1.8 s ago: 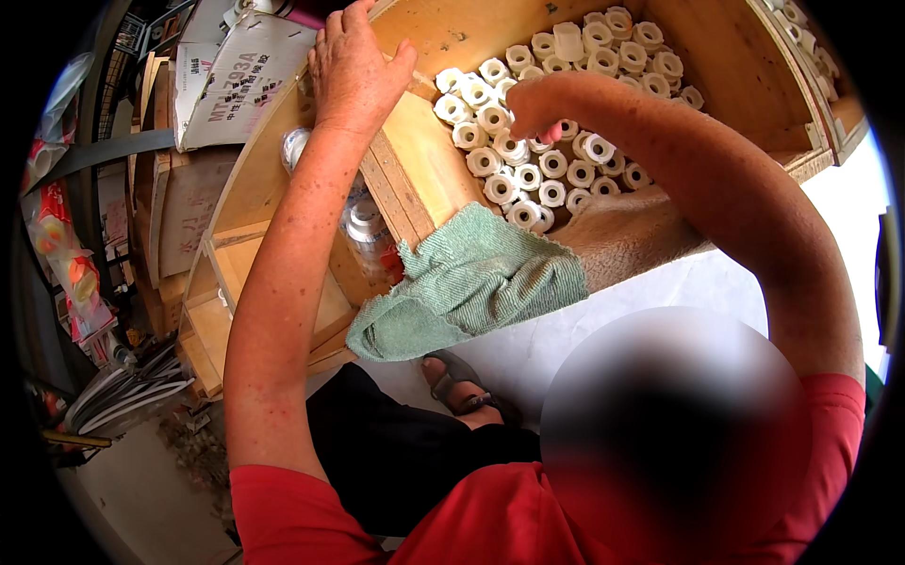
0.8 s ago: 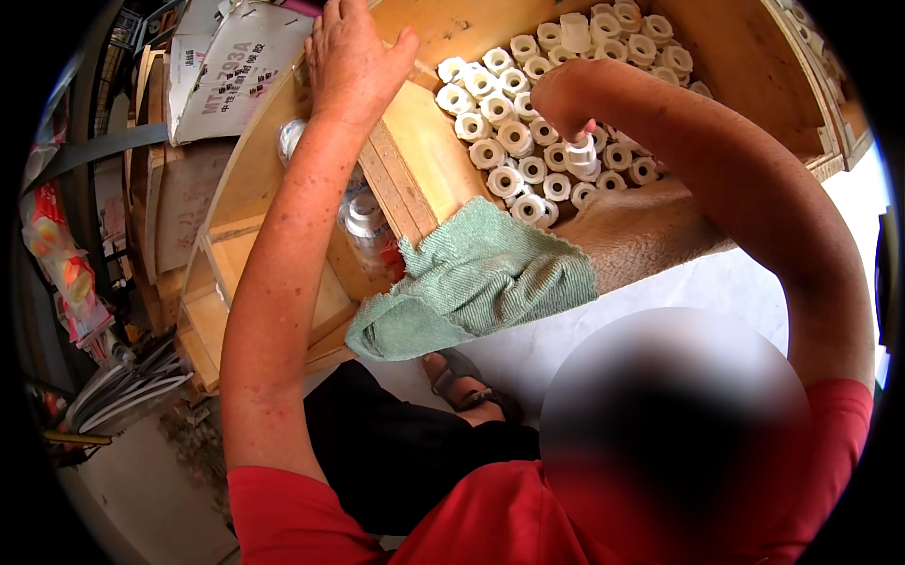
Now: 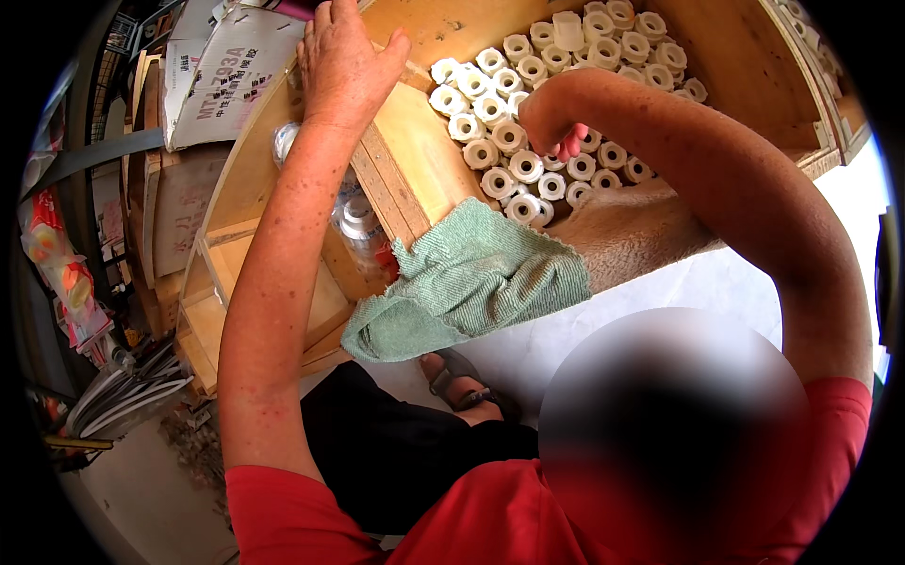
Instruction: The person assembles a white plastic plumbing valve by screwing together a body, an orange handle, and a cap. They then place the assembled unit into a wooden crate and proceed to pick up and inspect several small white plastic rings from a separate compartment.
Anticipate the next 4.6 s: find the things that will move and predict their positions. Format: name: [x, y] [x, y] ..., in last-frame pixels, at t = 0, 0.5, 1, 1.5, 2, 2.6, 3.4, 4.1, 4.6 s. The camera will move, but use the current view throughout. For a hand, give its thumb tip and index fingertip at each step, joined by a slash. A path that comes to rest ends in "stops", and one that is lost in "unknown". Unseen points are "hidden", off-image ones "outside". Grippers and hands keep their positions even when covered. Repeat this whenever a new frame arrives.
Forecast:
white plastic valve fitting: hidden [584, 79] [582, 79] [575, 156] [556, 201] [549, 207] [549, 210] [541, 199] [541, 194]
right hand: [553, 147]/[563, 150] [555, 44]/[556, 42] [574, 61]/[571, 58] [583, 131]/[578, 125] [570, 176]/[581, 172] [572, 187]/[580, 188] [559, 207]/[574, 199] [567, 189]/[577, 191] [550, 107]/[560, 110]

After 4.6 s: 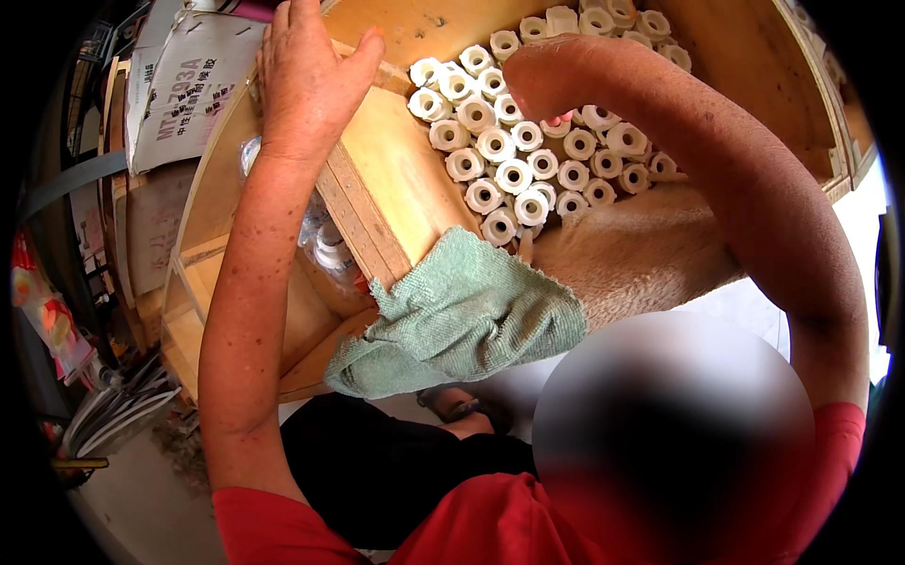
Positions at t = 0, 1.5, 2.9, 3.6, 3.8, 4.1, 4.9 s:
white plastic valve fitting: [598, 114] [574, 197] [563, 214] stops
white plastic valve fitting: [626, 140] hidden hidden [621, 142] [588, 152] [552, 181] [551, 179]
right hand: [540, 112]/[551, 115] [577, 172]/[581, 169] [590, 181]/[594, 186] [623, 119]/[617, 115] [599, 132]/[594, 129] [564, 160]/[569, 161] [545, 30]/[556, 32]

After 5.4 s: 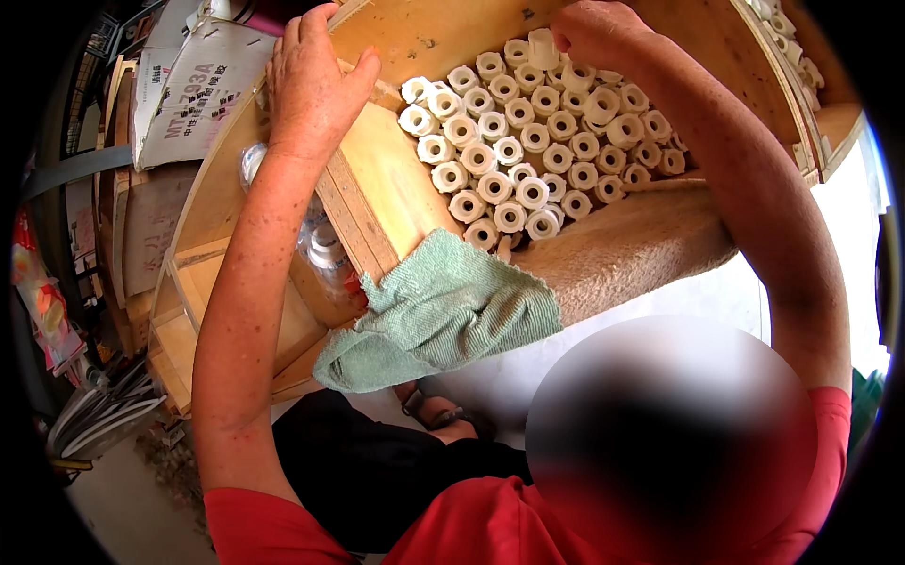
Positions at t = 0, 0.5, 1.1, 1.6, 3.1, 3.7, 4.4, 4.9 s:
white plastic valve fitting: [578, 73] [570, 84] [516, 160] stops
white plastic valve fitting: [543, 49] [543, 49] [543, 49] hidden [528, 72] [497, 130] stops
right hand: [572, 50]/[574, 47] [575, 65]/[573, 62] [526, 132]/[524, 134] [530, 49]/[527, 53] [535, 52]/[519, 38] [513, 105]/[503, 102] [524, 120]/[527, 130] [540, 42]/[533, 40]

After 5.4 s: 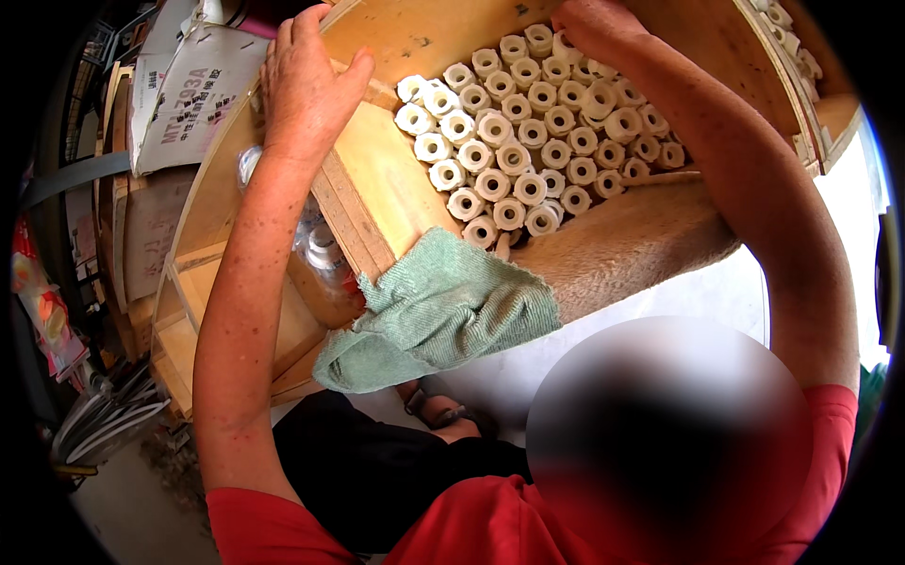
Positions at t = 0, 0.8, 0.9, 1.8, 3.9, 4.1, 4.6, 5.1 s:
white plastic valve fitting: [568, 47] [476, 98] stops
white plastic valve fitting: hidden hidden hidden hidden hidden [619, 36] [616, 39] [535, 44]
right hand: [564, 30]/[572, 33] [489, 80]/[484, 82] [494, 80]/[493, 88] [567, 2]/[573, 4] [500, 9]/[503, 9] outside [622, 29]/[611, 22] [546, 34]/[537, 26]

